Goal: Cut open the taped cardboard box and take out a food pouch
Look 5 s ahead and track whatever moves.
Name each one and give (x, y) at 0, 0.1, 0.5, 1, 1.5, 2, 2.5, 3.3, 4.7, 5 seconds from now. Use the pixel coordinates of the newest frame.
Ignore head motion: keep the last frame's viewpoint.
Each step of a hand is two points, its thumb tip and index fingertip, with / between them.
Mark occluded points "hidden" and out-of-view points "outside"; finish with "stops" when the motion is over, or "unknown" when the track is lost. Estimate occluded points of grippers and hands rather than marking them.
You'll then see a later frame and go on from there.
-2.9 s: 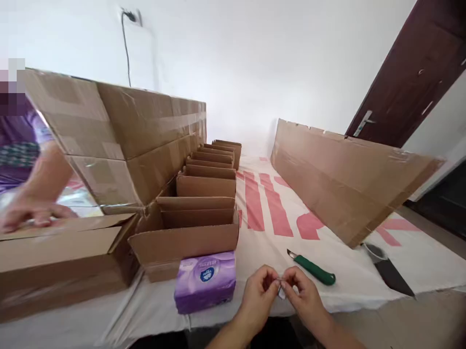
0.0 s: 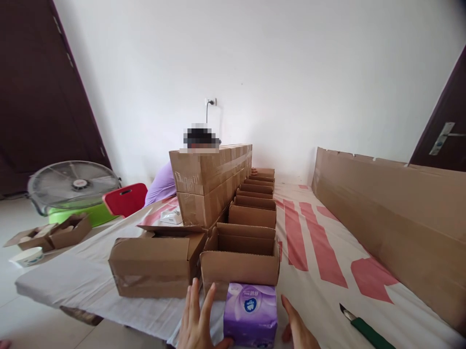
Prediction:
taped cardboard box: (159, 262) (159, 262) (159, 262) (159, 262) (159, 262) (163, 265) (202, 281) (286, 318) (288, 322) (288, 316)
purple tissue pack: (250, 312) (251, 310) (255, 297) (256, 263) (258, 256) (256, 251) stops
green utility knife: (368, 331) (368, 331) (368, 331) (368, 331) (368, 331) (368, 331) (368, 331) (371, 335) (316, 298) (388, 316)
open empty cardboard box: (241, 256) (241, 255) (246, 247) (249, 227) stops
open empty cardboard box: (253, 211) (253, 211) (253, 211) (256, 198) stops
left hand: (217, 331)/(213, 286) (220, 327)/(216, 277) (228, 310)/(226, 263) (238, 273)/(234, 239) (235, 271)/(243, 252) (157, 231)/(156, 232) unknown

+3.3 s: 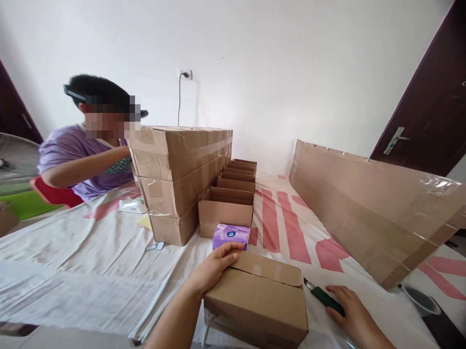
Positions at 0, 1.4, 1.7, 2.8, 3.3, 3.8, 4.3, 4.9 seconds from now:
green utility knife: (325, 299) (291, 276) (342, 282) (321, 307) stops
left hand: (240, 255)/(242, 249) (222, 276)/(233, 251) (225, 269)/(234, 250) (225, 270)/(233, 254) (225, 269)/(234, 253) (223, 271)/(233, 241) (222, 272)/(232, 240) (222, 274)/(233, 258)
right hand: (327, 302)/(323, 288) (301, 278)/(288, 269) (349, 288)/(339, 277) (260, 278)/(257, 262) (263, 267)/(256, 264) (273, 278)/(256, 263) (263, 255)/(260, 263) (284, 239)/(285, 243)

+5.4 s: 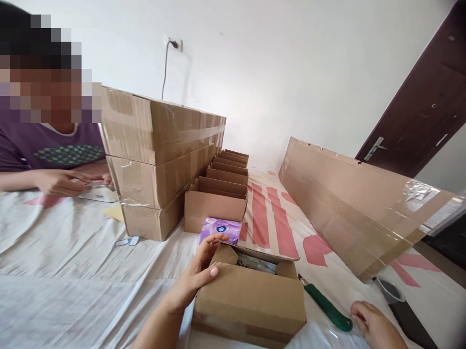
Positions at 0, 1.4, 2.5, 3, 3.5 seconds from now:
taped cardboard box: (250, 296) (230, 289) (228, 285) (220, 262) (209, 267)
small white label: hidden hidden hidden (276, 288) (256, 310)
left hand: (216, 264)/(224, 236) (184, 267)/(197, 247) (183, 268)/(195, 246) (190, 255)/(181, 229) (256, 329)/(261, 310)
right hand: (352, 314)/(353, 320) (277, 299)/(277, 295) (271, 283)/(275, 287) (278, 285)/(282, 286) (264, 308)/(266, 312)

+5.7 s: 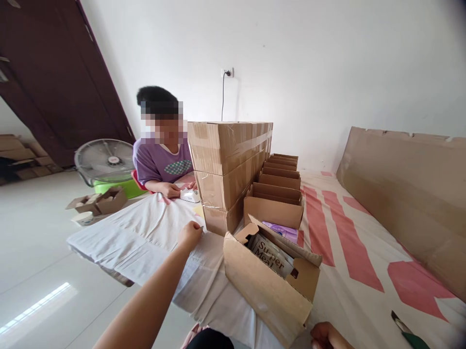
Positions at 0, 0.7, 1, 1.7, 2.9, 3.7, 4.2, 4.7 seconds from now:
taped cardboard box: (269, 276) (269, 276) (271, 279) (285, 293) (295, 293) (303, 302) (306, 294) (306, 294)
Super Meal food pouch: (271, 256) (271, 256) (271, 256) (271, 256) (291, 260) (341, 233) (314, 204) (301, 190)
left hand: (204, 227)/(200, 225) (201, 225)/(198, 224) (220, 229)/(228, 234) (246, 277)/(243, 242) (253, 271)/(250, 248) (261, 259)/(253, 232) (295, 201)/(284, 189) (288, 190)/(277, 183)

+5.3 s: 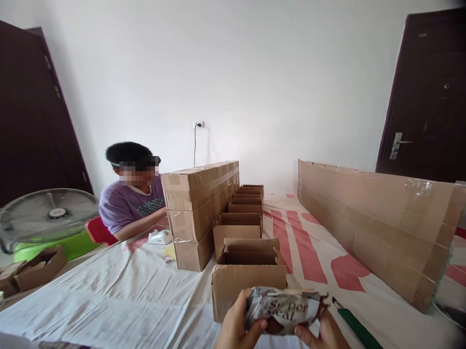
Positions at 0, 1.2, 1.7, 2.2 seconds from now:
taped cardboard box: (248, 276) (248, 276) (244, 263) (241, 252)
Super Meal food pouch: (284, 310) hidden hidden (252, 295)

